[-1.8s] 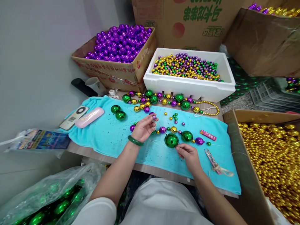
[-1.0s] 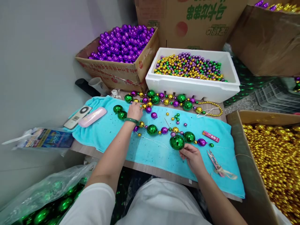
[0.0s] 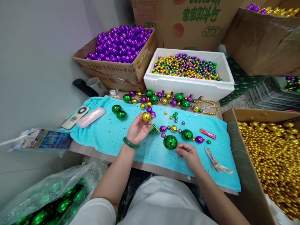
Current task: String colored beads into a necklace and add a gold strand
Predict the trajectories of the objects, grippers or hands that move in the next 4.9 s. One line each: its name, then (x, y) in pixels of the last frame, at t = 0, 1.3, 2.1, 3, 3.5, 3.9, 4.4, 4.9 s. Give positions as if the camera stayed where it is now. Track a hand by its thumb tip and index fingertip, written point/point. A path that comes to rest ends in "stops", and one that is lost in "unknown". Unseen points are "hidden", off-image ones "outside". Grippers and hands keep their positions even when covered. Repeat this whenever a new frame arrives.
large green bead: (170, 142) (170, 144) hidden hidden hidden hidden (129, 138) (129, 138)
small purple bead: (163, 135) (165, 136) hidden hidden (142, 140) stops
medium gold bead: (147, 117) (158, 126) (169, 136) (174, 143) (167, 140) (150, 139) stops
long needle with thread: hidden (162, 131) hidden (193, 126) (203, 127) (213, 128) (226, 129) (225, 111)
left hand: (142, 112)/(150, 115) (155, 123)/(158, 120) (181, 139)/(184, 136) (171, 155)/(170, 137) (143, 138)/(145, 133) (141, 140)/(142, 131) (125, 123)/(124, 119) (126, 121)/(127, 118)
right hand: (176, 149)/(176, 150) (174, 149)/(176, 150) (178, 141)/(177, 137) (185, 139)/(182, 138) (237, 144)/(234, 143) (247, 143)/(246, 141) (217, 140)/(213, 137) (220, 140)/(219, 132)

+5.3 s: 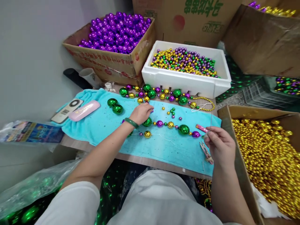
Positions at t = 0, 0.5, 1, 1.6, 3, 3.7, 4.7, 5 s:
small green bead: hidden hidden (163, 105) (161, 107) (180, 132) stops
medium purple bead: (150, 109) (150, 109) hidden hidden (154, 105) (162, 111) (166, 111) (165, 111)
long needle with thread: (212, 114) (197, 110) (183, 131) (180, 131) (171, 125) (173, 125) stops
left hand: (152, 110)/(154, 110) (176, 109)/(177, 109) (161, 104)/(161, 102) (162, 109)/(159, 102) (151, 101)/(157, 104) (168, 117)/(165, 109) (170, 115)/(169, 109) (171, 116)/(169, 109)
right hand: (209, 133)/(208, 129) (203, 136)/(199, 133) (189, 138)/(186, 138) (187, 139)/(184, 138) (184, 136)/(181, 137) stops

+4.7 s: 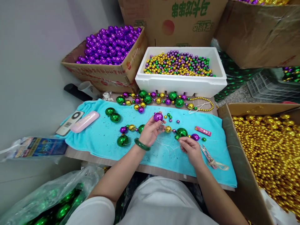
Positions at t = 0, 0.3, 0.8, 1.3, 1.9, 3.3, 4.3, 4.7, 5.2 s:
small green bead: (177, 137) (177, 137) (177, 136) (178, 136) (183, 135) (176, 138) (171, 142) stops
medium purple bead: (158, 117) (158, 117) (157, 118) (167, 126) (179, 130) (172, 134) (165, 138) stops
small gold bead: (160, 113) (160, 113) (160, 113) (160, 113) hidden (166, 130) (160, 133) stops
large green bead: (115, 117) (115, 117) (115, 117) (115, 117) (115, 117) (114, 117) (135, 118) (129, 119) (134, 121)
long needle with thread: (169, 129) (169, 129) (169, 129) (174, 132) hidden (161, 122) (152, 130) stops
left hand: (162, 121)/(162, 114) (162, 122)/(162, 114) (160, 120)/(161, 113) (170, 132)/(171, 121) (162, 114)/(164, 113) (120, 118)/(117, 112) (131, 116)/(133, 109) (125, 117)/(135, 115) (128, 117)/(140, 117)
right hand: (179, 141)/(178, 141) (180, 141)/(178, 141) (180, 139)/(178, 140) (181, 139)/(180, 139) (185, 139)/(184, 139) (177, 140)/(178, 140) (172, 144)/(173, 145) stops

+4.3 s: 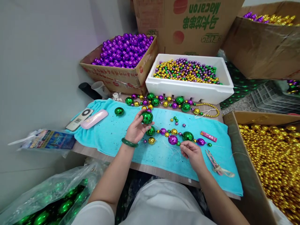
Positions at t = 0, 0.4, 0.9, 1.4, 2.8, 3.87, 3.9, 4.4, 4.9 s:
medium purple bead: (173, 139) (173, 139) (172, 140) (178, 140) (176, 141) hidden hidden hidden (167, 147)
small gold bead: (167, 134) (167, 133) (166, 134) (171, 135) hidden hidden hidden hidden (174, 148)
large green bead: (147, 117) (142, 118) (146, 121) (148, 123) (164, 132) (166, 151) (164, 151) (174, 147) (181, 149)
long needle with thread: (161, 131) (161, 130) (160, 130) (165, 132) hidden (184, 122) (183, 122) hidden hidden
left hand: (143, 116)/(144, 110) (138, 116)/(146, 115) (140, 116)/(151, 117) (144, 120)/(152, 117) (167, 136)/(169, 123) (188, 121)/(193, 127) (188, 121)/(193, 126) (182, 134)/(184, 116) (168, 152)/(170, 144)
right hand: (180, 146)/(181, 147) (180, 146)/(181, 147) (181, 146)/(180, 148) (187, 145)/(187, 147) (181, 146)/(180, 140) (172, 142)/(171, 140) (171, 142)/(171, 142) (184, 140)/(182, 140) (254, 140)/(245, 141)

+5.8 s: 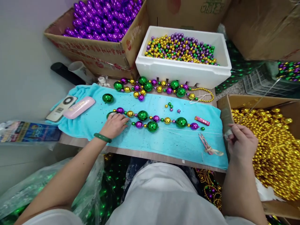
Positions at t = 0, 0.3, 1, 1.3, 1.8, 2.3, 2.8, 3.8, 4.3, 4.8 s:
medium gold bead: (136, 94) (136, 94) (138, 94) (136, 97) (135, 98) (136, 99) (136, 99) (136, 99) (133, 99) (151, 98)
small purple bead: (172, 109) (172, 109) (172, 109) (172, 109) (172, 109) (172, 109) (171, 108) (169, 103) (176, 114) (183, 126)
long needle with thread: (265, 100) (284, 98) (198, 109) (214, 106) (250, 100) (209, 109) (194, 114) (184, 121) (186, 121) (177, 117)
left hand: (127, 125)/(130, 121) (127, 125)/(130, 121) (137, 97)/(140, 92) (137, 100)/(137, 94) (138, 102)/(138, 96) (162, 103)/(163, 101) (175, 107)/(175, 106) (171, 106)/(168, 94) (135, 103)/(136, 100) (149, 97)/(150, 98)
right hand: (234, 126)/(232, 125) (247, 126)/(247, 126) (199, 127)/(196, 125) (209, 124)/(208, 122) (239, 129)/(241, 125) (214, 127)/(210, 124) (204, 129)/(202, 128) (191, 128)/(190, 129) (192, 127)/(191, 129) (186, 129)/(185, 130)

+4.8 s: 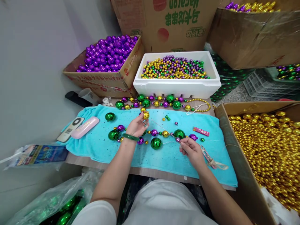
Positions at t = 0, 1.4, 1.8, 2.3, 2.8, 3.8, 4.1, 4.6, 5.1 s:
medium gold bead: (146, 115) (163, 124) (182, 130) (185, 129) (180, 133) (178, 133) (177, 134) (176, 134) (171, 135)
small purple bead: (178, 139) (177, 139) (186, 136) (188, 135) (184, 137) (183, 138) (182, 138) (181, 138) (177, 139)
small green bead: (167, 116) (167, 116) (167, 116) (166, 113) (164, 112) (159, 114) (163, 120) (170, 129) (165, 130)
medium purple bead: (142, 115) (142, 115) (142, 115) (142, 115) (142, 115) (142, 115) (142, 115) (142, 114) (149, 117)
long needle with thread: (172, 131) (170, 132) (174, 128) (178, 122) (173, 126) (171, 127) (169, 127) (165, 126) (160, 127)
left hand: (144, 113)/(145, 114) (163, 127)/(162, 120) (164, 117)/(169, 115) (166, 116)/(169, 114) (162, 113)/(163, 109) (162, 118)/(157, 113) (164, 124)/(162, 115) (146, 117)/(143, 114) (145, 113)/(150, 113)
right hand: (181, 143)/(181, 144) (179, 143)/(179, 144) (188, 139)/(188, 140) (190, 138)/(190, 140) (187, 141)/(187, 142) (186, 141)/(186, 143) (183, 141)/(184, 143) (183, 140)/(183, 142) (180, 142)/(180, 143)

